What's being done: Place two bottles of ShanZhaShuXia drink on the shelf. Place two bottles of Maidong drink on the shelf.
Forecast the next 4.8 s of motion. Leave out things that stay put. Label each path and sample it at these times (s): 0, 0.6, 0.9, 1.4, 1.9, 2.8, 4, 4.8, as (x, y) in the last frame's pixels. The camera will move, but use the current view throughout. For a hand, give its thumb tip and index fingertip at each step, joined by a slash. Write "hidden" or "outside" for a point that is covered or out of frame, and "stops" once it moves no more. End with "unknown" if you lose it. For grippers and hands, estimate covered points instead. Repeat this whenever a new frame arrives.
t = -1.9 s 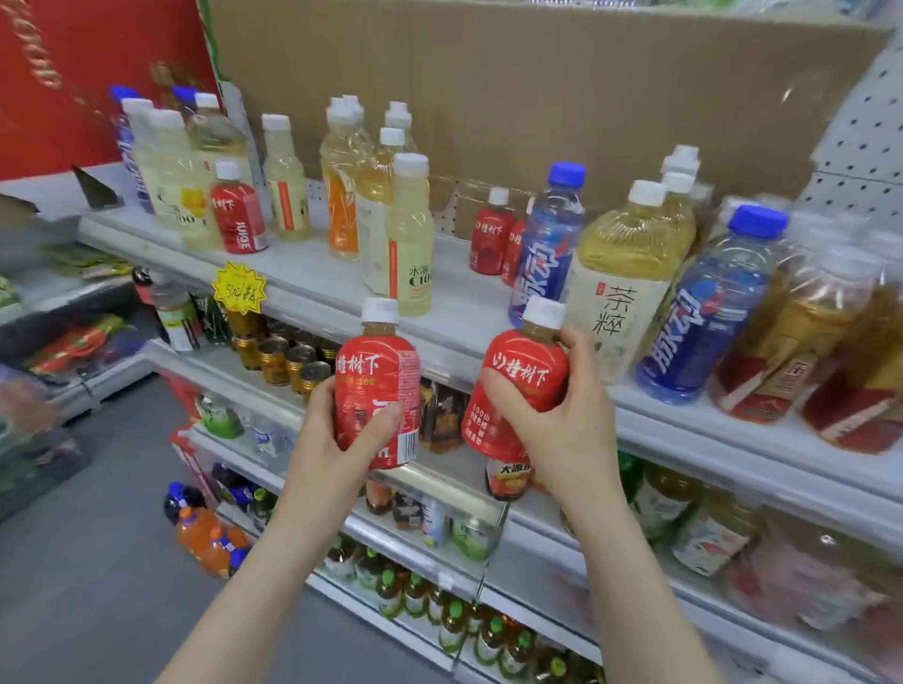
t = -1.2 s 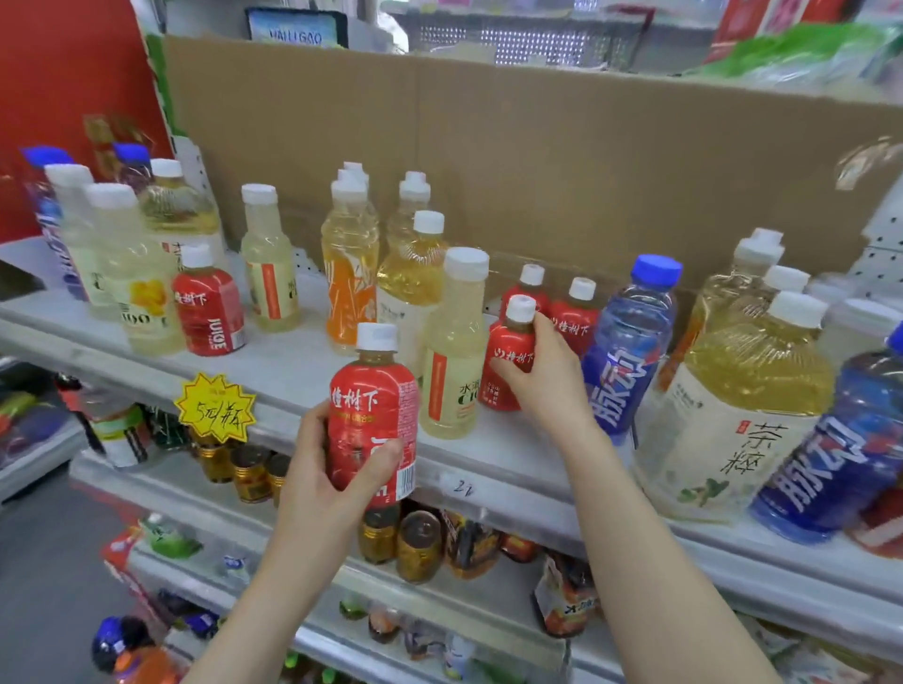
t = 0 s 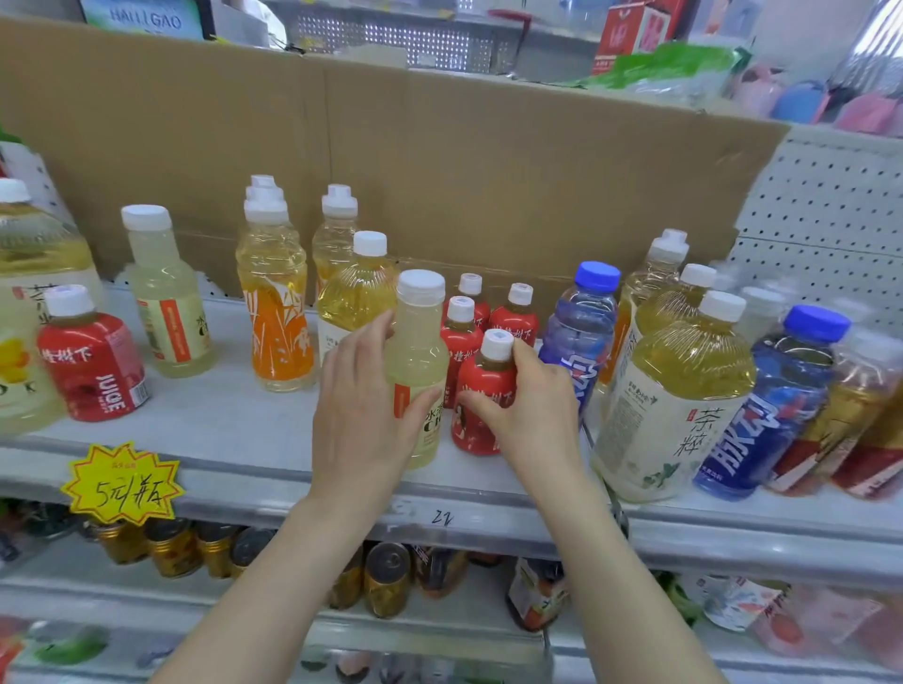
red ShanZhaShuXia bottle: (485, 395) (489, 370) stops
blue Maidong bottle: (577, 343) (570, 343) (554, 361) (608, 521) (592, 488) (250, 680) outside outside
blue Maidong bottle: (769, 405) (769, 405) (769, 405) (769, 405) (760, 401) (528, 551) outside outside
left hand: (440, 387)/(386, 309) (435, 390)/(386, 319) (426, 399)/(379, 320) (640, 609)/(603, 483) (665, 574)/(609, 496) outside/(247, 665) outside outside
right hand: (460, 390)/(497, 350) (542, 323)/(630, 283) (528, 335)/(603, 282) (601, 457)/(661, 379) (747, 395)/(833, 349) (535, 577)/(559, 475) outside outside

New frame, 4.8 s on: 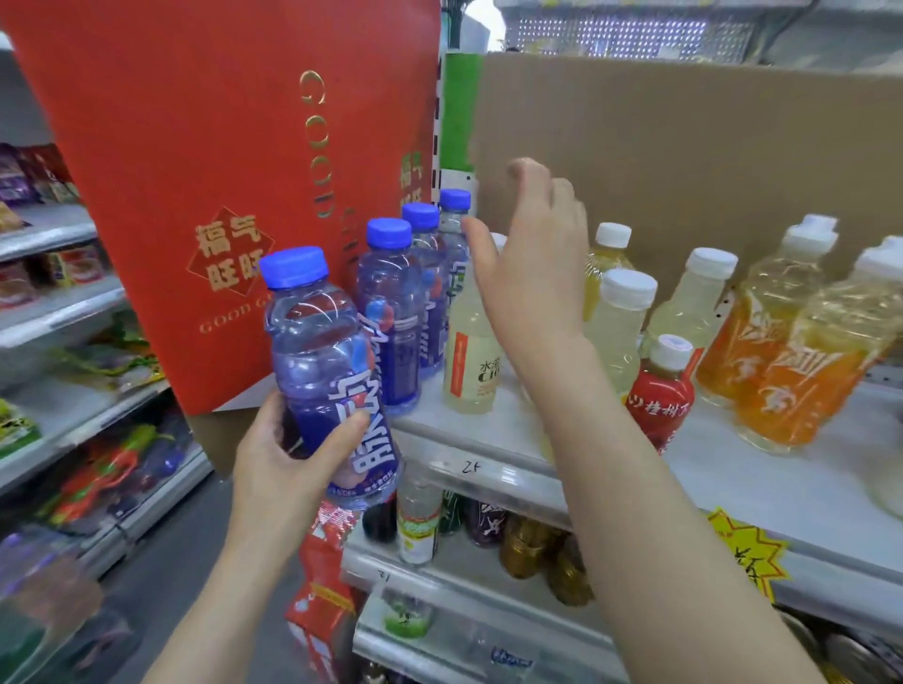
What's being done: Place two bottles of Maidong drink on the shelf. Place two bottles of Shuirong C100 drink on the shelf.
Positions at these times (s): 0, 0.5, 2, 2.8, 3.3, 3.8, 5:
blue Maidong bottle: (332, 381) (394, 352) (391, 322) (391, 322) hidden hidden hidden
pale yellow C100 bottle: (474, 331) (545, 359) (509, 380) (577, 525) outside outside hidden
pale yellow C100 bottle: (610, 353) hidden (597, 375) (832, 675) outside outside hidden
left hand: (362, 428)/(337, 382) (435, 401)/(400, 356) (551, 467)/(503, 384) (598, 595)/(580, 529) outside outside unknown
right hand: (469, 215)/(511, 171) (563, 261)/(556, 255) (613, 305)/(642, 289) outside/(895, 570) outside outside unknown

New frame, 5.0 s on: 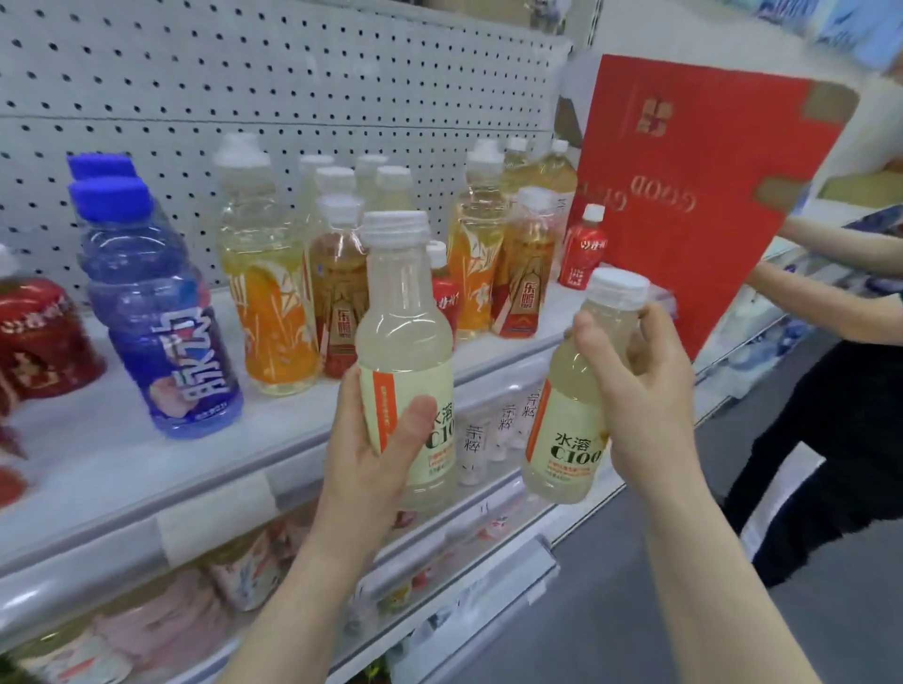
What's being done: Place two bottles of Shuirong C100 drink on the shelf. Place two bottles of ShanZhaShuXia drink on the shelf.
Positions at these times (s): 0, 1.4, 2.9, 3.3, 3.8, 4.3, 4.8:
pale yellow C100 bottle: (406, 364) (308, 312) stops
pale yellow C100 bottle: (583, 388) (521, 291) (414, 266) stops
red ShanZhaShuXia bottle: (442, 292) (459, 282) (343, 386) (334, 386) (341, 390) (288, 489) hidden
amber Dongpeng drink bottle: (340, 289) (340, 289) (340, 289) (377, 309) (352, 306) (384, 328) outside
left hand: (432, 407)/(410, 352) (484, 297)/(418, 234) (372, 376)/(256, 347) (354, 373)/(252, 350) (363, 371)/(262, 350) (310, 446)/(175, 461) unknown
right hand: (579, 316)/(589, 313) (548, 225)/(550, 199) (349, 212)/(346, 187) (391, 252)/(398, 196) (357, 335)/(382, 247) (400, 344)/(398, 245) outside

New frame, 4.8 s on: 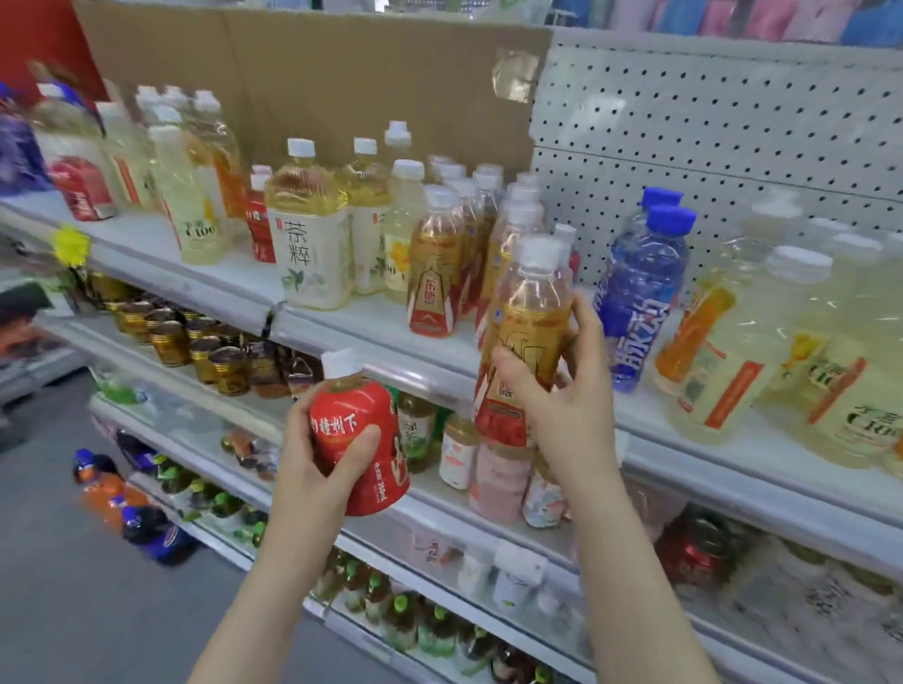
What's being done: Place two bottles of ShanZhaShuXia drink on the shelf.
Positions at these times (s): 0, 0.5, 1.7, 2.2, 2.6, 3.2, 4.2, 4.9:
red ShanZhaShuXia bottle: (357, 436) (336, 370) (393, 330) (436, 334) (387, 346) (103, 336) (104, 215) (160, 199)
amber Dongpeng drink bottle: (523, 343) (487, 286) (513, 265) (513, 265) (513, 265) (513, 265) hidden hidden
red ShanZhaShuXia bottle: (567, 257) (567, 257) (559, 276) (532, 316) (523, 312) (202, 324) (301, 219) (301, 216)
left hand: (374, 439)/(334, 381) (363, 368)/(325, 322) (408, 343)/(385, 290) (463, 334)/(430, 293) (386, 334)/(376, 311) (87, 319)/(121, 313) (90, 206)/(129, 206) (133, 187)/(133, 167)
right hand: (498, 356)/(560, 287) (458, 284)/(513, 239) (566, 250)/(583, 229) (541, 281)/(572, 248) (513, 284)/(563, 270) (178, 300)/(237, 285) (286, 210)/(324, 195) (176, 164)/(182, 171)

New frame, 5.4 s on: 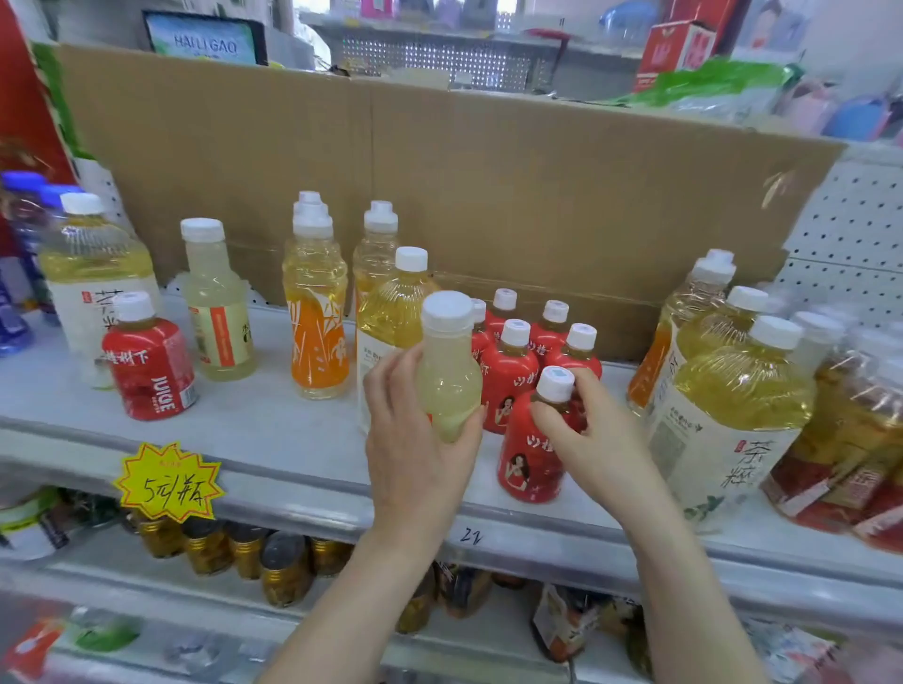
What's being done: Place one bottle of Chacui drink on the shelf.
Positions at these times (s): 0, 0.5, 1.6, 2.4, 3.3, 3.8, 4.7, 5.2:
red ShanZhaShuXia bottle: (540, 437) (469, 399) stops
pale yellow C100 bottle: (447, 374) (266, 399) (247, 458) (662, 618) outside outside outside outside
large Chacui tea bottle: (395, 331) (395, 331) (367, 353) outside outside outside outside outside
left hand: (486, 406)/(419, 345) (282, 390)/(220, 340) (215, 437)/(219, 395) outside/(692, 565) outside outside outside outside
right hand: (536, 399)/(540, 390) (456, 363)/(496, 356) (330, 363)/(407, 299) outside outside outside outside outside

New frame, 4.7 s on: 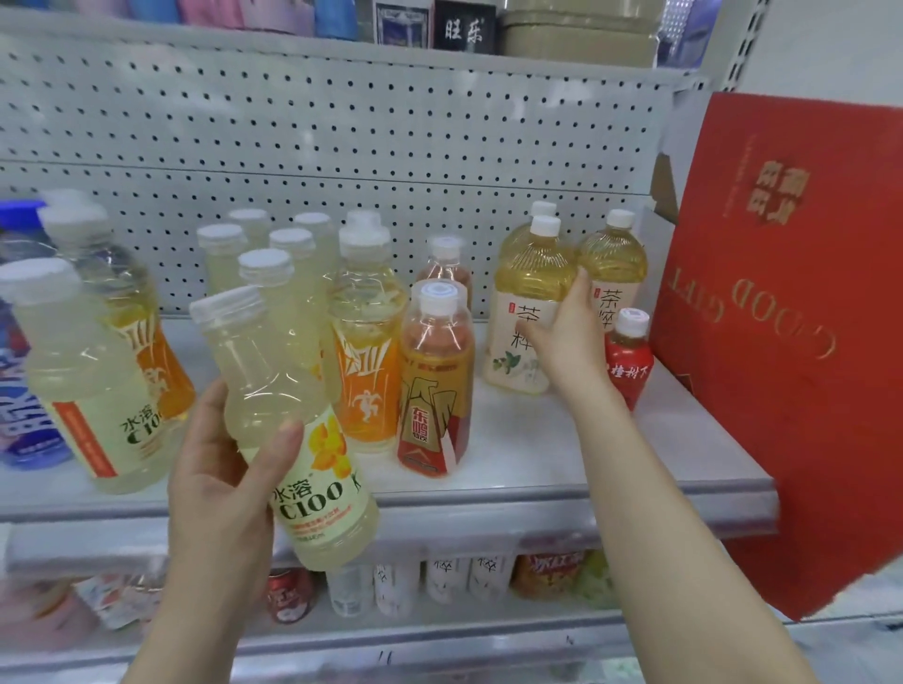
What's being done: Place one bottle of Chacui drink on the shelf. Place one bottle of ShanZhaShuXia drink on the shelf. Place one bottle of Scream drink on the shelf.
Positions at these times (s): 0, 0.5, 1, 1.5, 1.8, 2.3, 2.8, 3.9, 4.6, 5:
pale yellow C100 bottle: (289, 430) (297, 447) (120, 577) outside hidden hidden outside outside outside (150, 347)
red ShanZhaShuXia bottle: (626, 362) (610, 373) (350, 532) outside outside outside outside outside hidden hidden
left hand: (298, 423)/(260, 364) (311, 438)/(271, 375) (108, 561)/(81, 503) outside unknown
right hand: (522, 322)/(576, 263) (571, 360)/(632, 334) (279, 533)/(341, 464) outside outside outside outside outside outside (114, 291)/(159, 251)

